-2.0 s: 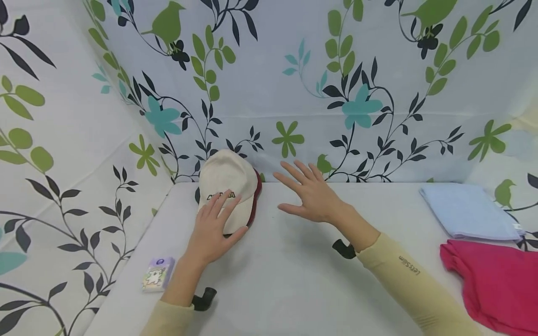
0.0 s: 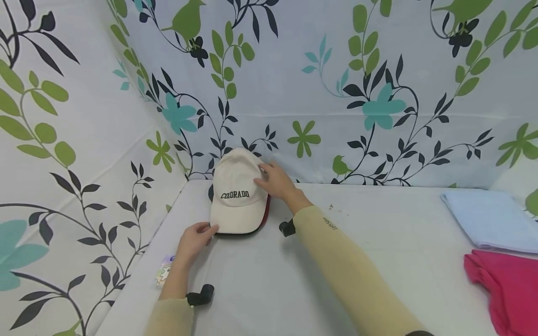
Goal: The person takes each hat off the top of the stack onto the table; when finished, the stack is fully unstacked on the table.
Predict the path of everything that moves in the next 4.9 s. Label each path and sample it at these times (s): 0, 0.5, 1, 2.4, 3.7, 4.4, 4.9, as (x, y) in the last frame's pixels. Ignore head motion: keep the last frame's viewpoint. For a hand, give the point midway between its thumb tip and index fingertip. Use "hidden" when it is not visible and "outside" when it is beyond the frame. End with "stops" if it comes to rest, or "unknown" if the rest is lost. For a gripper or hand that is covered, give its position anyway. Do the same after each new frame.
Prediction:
cream Colorado baseball cap: (240, 191) (239, 191) (237, 188) (237, 173) (267, 189) (283, 192) (293, 194)
left hand: (209, 225) (210, 224) (208, 220) (207, 209) (237, 223) (252, 221) (263, 222)
right hand: (253, 172) (252, 172) (251, 167) (253, 151) (288, 169) (306, 172) (315, 174)

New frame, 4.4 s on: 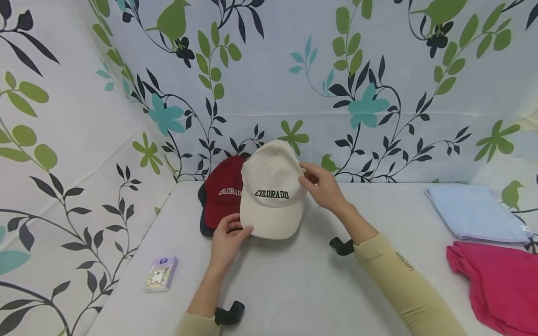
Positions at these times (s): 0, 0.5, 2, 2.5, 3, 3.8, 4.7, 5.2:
cream Colorado baseball cap: (272, 191) (282, 193) (294, 195) (294, 196) (294, 196) (294, 192) stops
left hand: (242, 221) (253, 222) (266, 223) (265, 222) (259, 216) (240, 217) (218, 219) (208, 216)
right hand: (294, 171) (304, 173) (312, 175) (312, 174) (296, 179) (280, 219) (284, 213) (282, 208)

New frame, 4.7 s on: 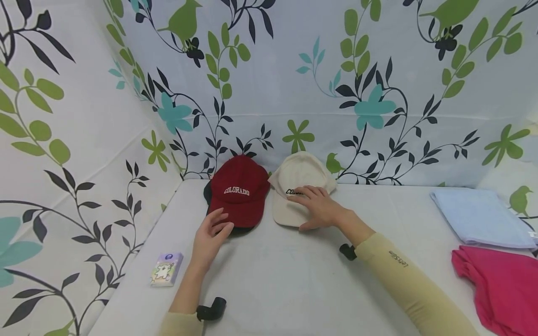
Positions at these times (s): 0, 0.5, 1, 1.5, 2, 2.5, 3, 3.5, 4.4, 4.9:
left hand: (224, 217) (213, 214) (208, 212) (204, 212) (206, 216) (208, 218) (209, 219) (211, 220) (209, 218) (209, 216)
right hand: (289, 213) (286, 207) (269, 196) (258, 183) (253, 175) (251, 178) (253, 176) stops

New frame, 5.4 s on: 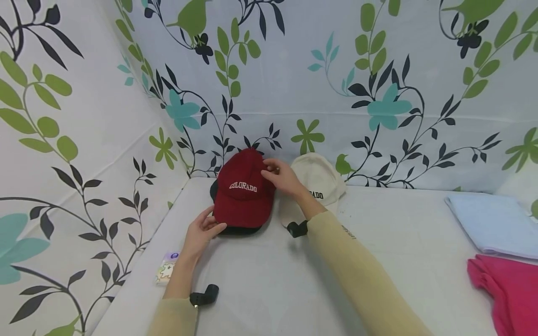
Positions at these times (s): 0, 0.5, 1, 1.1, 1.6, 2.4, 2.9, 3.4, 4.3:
dark red Colorado baseball cap: (244, 188) (243, 183) (244, 179) (246, 178) (258, 175) (291, 173) (319, 174) (342, 180) (377, 183)
left hand: (216, 213) (216, 209) (217, 208) (218, 207) (231, 202) (263, 200) (289, 201) (311, 206) (349, 210)
right hand: (259, 167) (260, 162) (261, 156) (262, 155) (276, 152) (310, 149) (341, 150) (367, 157) (404, 160)

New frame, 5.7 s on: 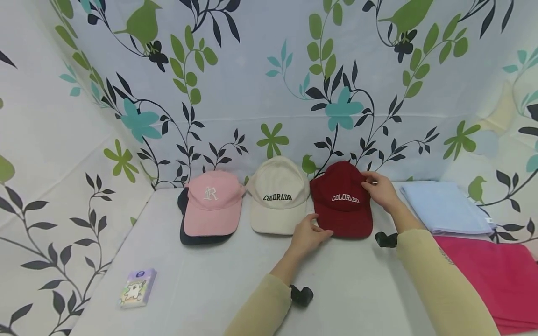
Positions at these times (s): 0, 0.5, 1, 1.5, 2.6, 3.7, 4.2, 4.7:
left hand: (320, 223) (314, 213) (294, 214) (273, 217) (214, 224) (186, 223) (185, 227) (186, 230)
right hand: (357, 178) (355, 170) (336, 201) (334, 219) (316, 202) (235, 187) (229, 187) (230, 186)

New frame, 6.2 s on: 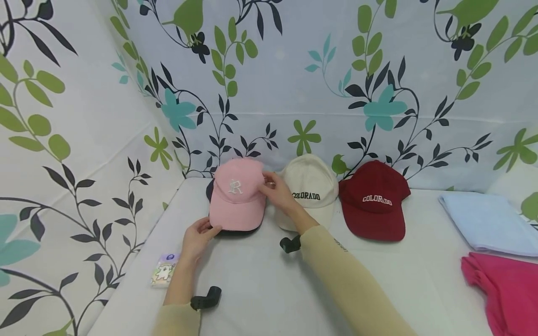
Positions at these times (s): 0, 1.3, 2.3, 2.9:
pink baseball cap with R logo: (238, 194) (246, 186) (279, 172) (314, 167)
left hand: (211, 222) (217, 212) (248, 200) (282, 197)
right hand: (256, 179) (267, 163) (303, 147) (340, 141)

